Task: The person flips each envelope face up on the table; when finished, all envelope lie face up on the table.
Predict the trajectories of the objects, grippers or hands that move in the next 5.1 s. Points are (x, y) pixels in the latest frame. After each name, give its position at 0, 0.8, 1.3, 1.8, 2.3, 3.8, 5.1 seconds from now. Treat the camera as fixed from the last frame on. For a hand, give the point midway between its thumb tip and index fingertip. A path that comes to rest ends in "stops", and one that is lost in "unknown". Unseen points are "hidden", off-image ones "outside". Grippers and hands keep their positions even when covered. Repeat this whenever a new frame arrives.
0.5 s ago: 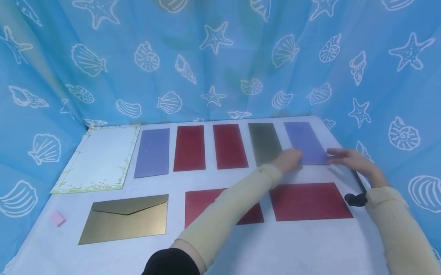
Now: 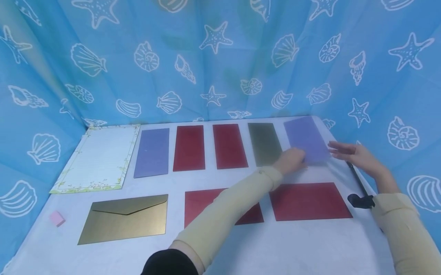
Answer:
purple envelope: (307, 140) (303, 134) (306, 129) (308, 127) (306, 133) (301, 142) (303, 143)
left hand: (304, 163) (310, 156) (314, 148) (315, 142) (312, 148) (296, 161) (302, 170)
right hand: (329, 148) (324, 142) (316, 141) (314, 138) (311, 142) (311, 159) (313, 163)

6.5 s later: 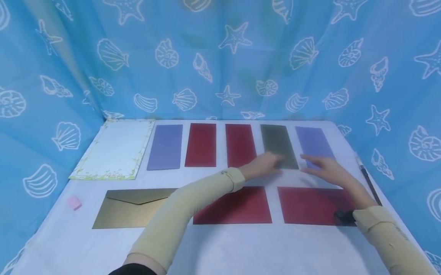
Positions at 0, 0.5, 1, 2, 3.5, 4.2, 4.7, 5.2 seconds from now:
left hand: (285, 164) (278, 163) (277, 163) (284, 162) (286, 165) (279, 167) (275, 164) (277, 171)
right hand: (301, 161) (294, 161) (294, 163) (297, 155) (286, 157) (288, 159) (293, 161) (293, 170)

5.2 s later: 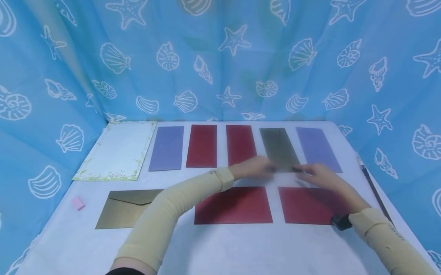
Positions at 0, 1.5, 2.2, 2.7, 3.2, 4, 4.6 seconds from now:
left hand: (278, 171) (258, 165) (242, 160) (242, 160) (243, 161) (245, 159) (244, 156)
right hand: (293, 170) (279, 160) (261, 158) (259, 160) (262, 158) (261, 152) (252, 147)

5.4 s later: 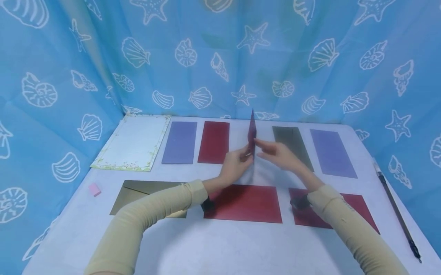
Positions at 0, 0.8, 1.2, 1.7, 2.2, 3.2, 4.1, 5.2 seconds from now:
red envelope: (252, 137) (248, 141) (249, 142) (248, 146) (247, 147) (248, 147) (252, 146) (251, 144)
left hand: (254, 150) (253, 158) (253, 162) (251, 166) (246, 168) (244, 168) (249, 167) (223, 164)
right hand: (257, 146) (259, 153) (260, 155) (261, 157) (260, 157) (256, 169) (261, 166) (241, 154)

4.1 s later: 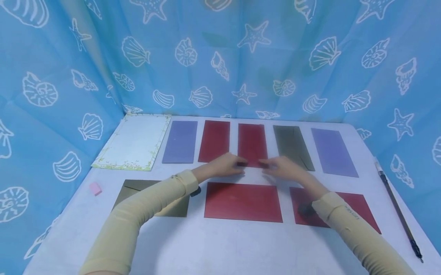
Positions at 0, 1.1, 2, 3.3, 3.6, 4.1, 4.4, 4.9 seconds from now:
left hand: (249, 167) (223, 163) (212, 158) (214, 157) (216, 157) (215, 155) (215, 155) (217, 149)
right hand: (261, 165) (241, 154) (228, 153) (235, 150) (238, 151) (233, 146) (227, 141) (222, 137)

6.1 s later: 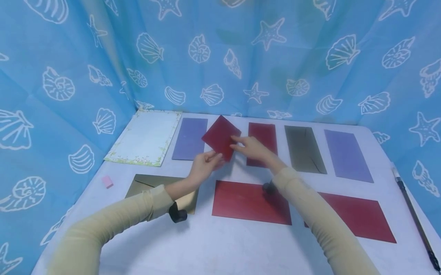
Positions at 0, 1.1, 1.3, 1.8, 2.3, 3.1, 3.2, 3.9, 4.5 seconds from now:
red envelope: (221, 137) (223, 148) (223, 148) (224, 149) (224, 148) (226, 141) stops
left hand: (227, 152) (225, 169) (225, 164) (218, 161) (217, 169) (223, 165) (223, 164) (213, 163) (190, 156)
right hand: (234, 142) (236, 148) (235, 148) (231, 152) (233, 168) (236, 161) (236, 160) (231, 156) (211, 151)

